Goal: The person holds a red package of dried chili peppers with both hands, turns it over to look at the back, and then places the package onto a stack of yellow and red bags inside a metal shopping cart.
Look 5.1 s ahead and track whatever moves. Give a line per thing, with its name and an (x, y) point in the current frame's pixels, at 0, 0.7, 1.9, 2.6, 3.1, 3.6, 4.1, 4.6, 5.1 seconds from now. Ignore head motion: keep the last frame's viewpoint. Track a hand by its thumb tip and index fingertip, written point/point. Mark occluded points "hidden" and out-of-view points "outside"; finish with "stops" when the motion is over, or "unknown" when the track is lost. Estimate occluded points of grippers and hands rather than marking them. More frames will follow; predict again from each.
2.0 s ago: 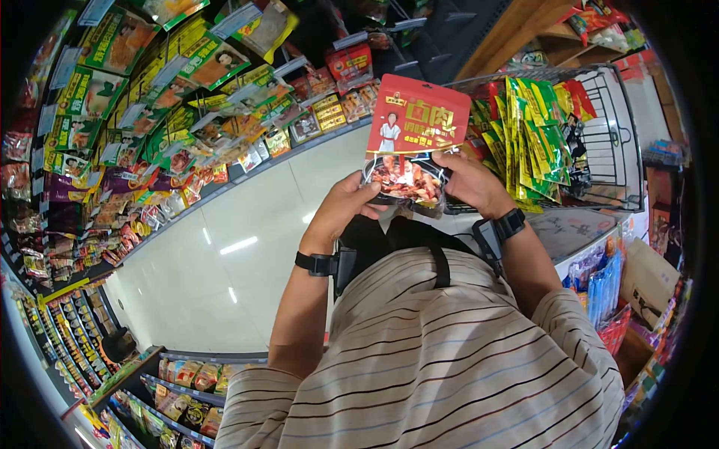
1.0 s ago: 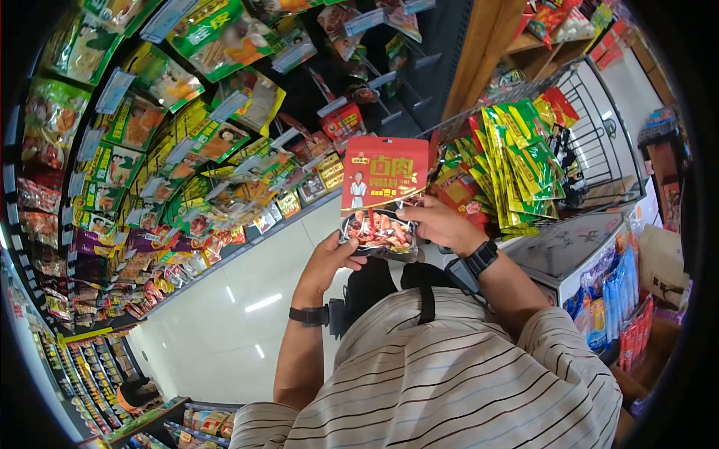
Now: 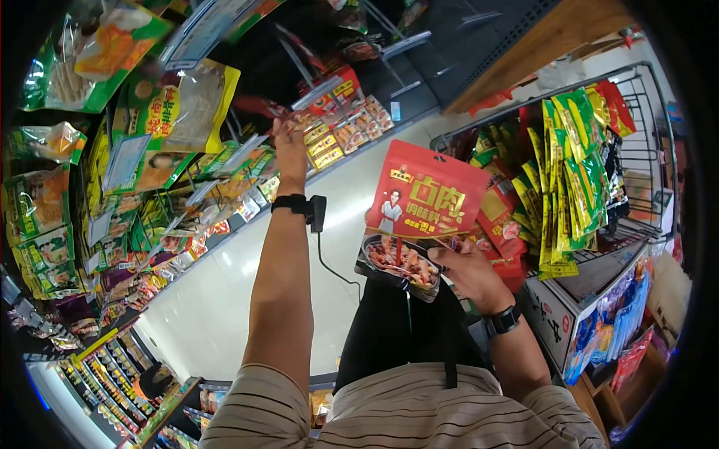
red seasoning pouch: (421, 219) (403, 213) (392, 208) (384, 202) (381, 206) (380, 213) (356, 214) (340, 228) (301, 297)
red seasoning pouch: (261, 108) (264, 92) (268, 98) (274, 105) (276, 86) (270, 95) hidden hidden hidden
left hand: (296, 127)/(280, 119) (306, 106)/(280, 82) (257, 103)/(246, 100) (255, 112)/(253, 106) (239, 113)/(240, 109) (234, 112)/(241, 110) (287, 136)/(286, 134) (290, 234)/(290, 226) (276, 324)/(287, 304)
right hand: (433, 251)/(426, 231) (418, 245)/(413, 223) (403, 237)/(397, 219) (394, 229)/(387, 214) (392, 233)/(384, 217) (391, 239)/(383, 223) (382, 238)/(379, 224) (367, 244)/(363, 229) (339, 307)/(327, 285)

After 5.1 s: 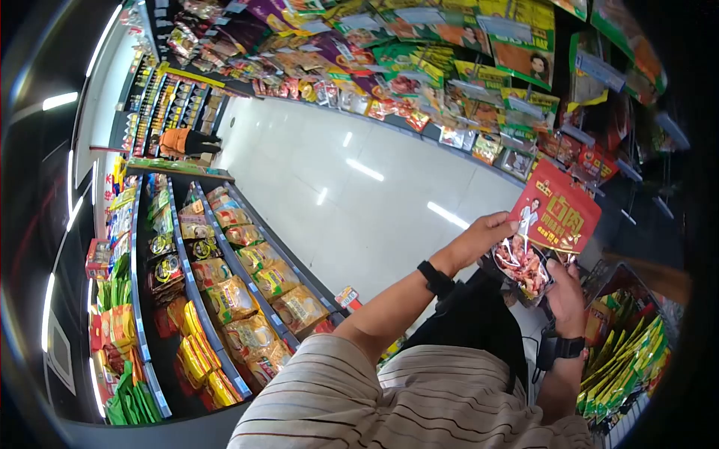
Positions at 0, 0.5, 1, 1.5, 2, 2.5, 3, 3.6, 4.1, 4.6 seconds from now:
red seasoning pouch: (543, 230) (539, 222) (525, 180) (456, 135) (477, 129) (560, 153) (564, 153) (551, 166) (550, 177) (547, 176)
left hand: (516, 223)/(524, 222) (503, 242)/(516, 239) (487, 198)/(502, 205) (420, 145)/(438, 159) (442, 133)/(463, 140) (525, 142)/(538, 153) (528, 144)/(542, 153) (516, 153)/(530, 163) (520, 160)/(532, 170) (516, 162)/(528, 171)
right hand: (552, 261)/(551, 243) (550, 265)/(547, 244) (536, 239)/(538, 213) (487, 187)/(488, 166) (503, 181)/(499, 171) (568, 217)/(568, 196) (571, 220)/(570, 198) (559, 224)/(553, 208) (553, 238)/(550, 222) (549, 239)/(548, 223)

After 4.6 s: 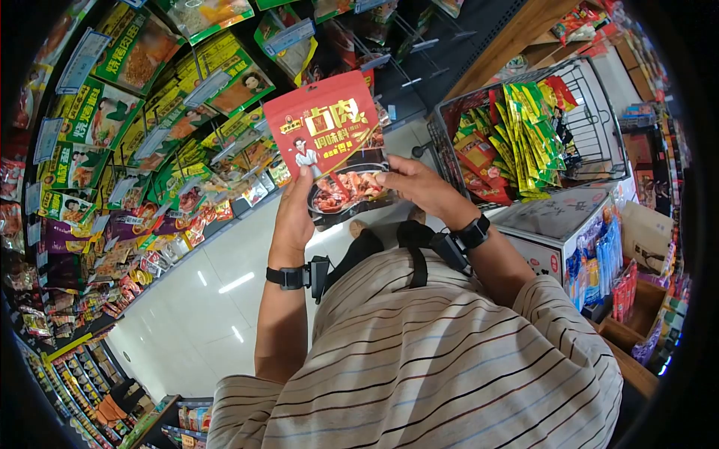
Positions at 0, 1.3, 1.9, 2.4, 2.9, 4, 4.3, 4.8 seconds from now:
red seasoning pouch: (331, 146) (358, 144) (364, 151) (362, 127) (354, 108) (330, 89) (322, 83) (307, 79)
left hand: (303, 166)/(318, 158) (338, 174)/(343, 161) (335, 163)/(341, 161) (336, 141)/(340, 142) (329, 123)/(332, 123) (309, 107)/(313, 107) (301, 102)/(300, 104) (293, 109)/(287, 106)
right hand: (379, 175)/(367, 167) (389, 144)/(379, 148) (385, 147)/(379, 150) (378, 123)/(371, 128) (364, 108)/(357, 113) (338, 85)/(335, 90) (337, 82)/(339, 82) (364, 139)/(360, 136)

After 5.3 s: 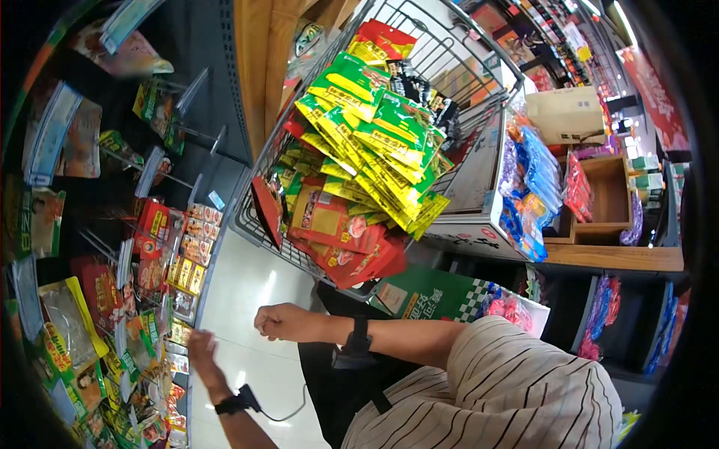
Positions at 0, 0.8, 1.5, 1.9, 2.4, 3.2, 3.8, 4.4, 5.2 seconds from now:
red seasoning pouch: (331, 221) (331, 221) (322, 195) (361, 208) (305, 317) (241, 365) (244, 371) (259, 368) (197, 343)
left hand: (199, 341)/(199, 330) (302, 324)/(302, 323) (271, 354)/(273, 346) (283, 318)/(274, 292) (238, 400)/(227, 360) (198, 424)/(212, 424) (206, 425)/(215, 418) (233, 412)/(233, 396) (174, 364)/(181, 361)
right hand: (263, 327)/(260, 330) (318, 264)/(321, 264) (346, 191)/(336, 190) (438, 195)/(397, 179) (381, 356)/(301, 338) (261, 409)/(222, 391) (242, 414)/(227, 398) (249, 403)/(249, 391) (168, 331)/(167, 326)

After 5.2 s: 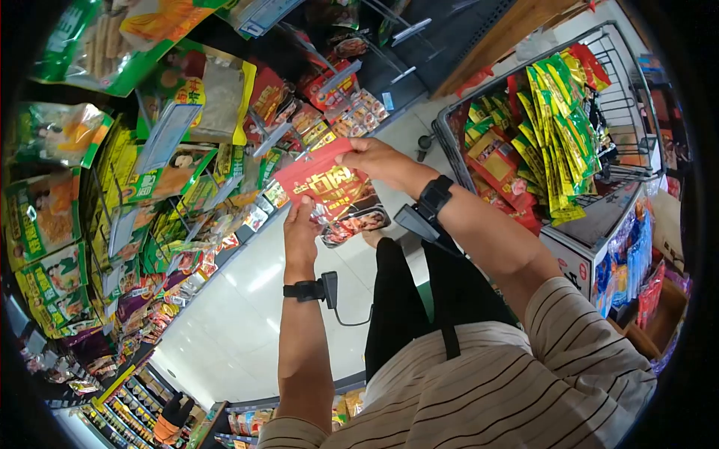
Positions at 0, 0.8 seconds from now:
red seasoning pouch: (334, 193) (289, 142)
left hand: (306, 196)/(312, 198) (264, 157)/(272, 157)
right hand: (337, 159)/(331, 157) (287, 117)/(285, 117)

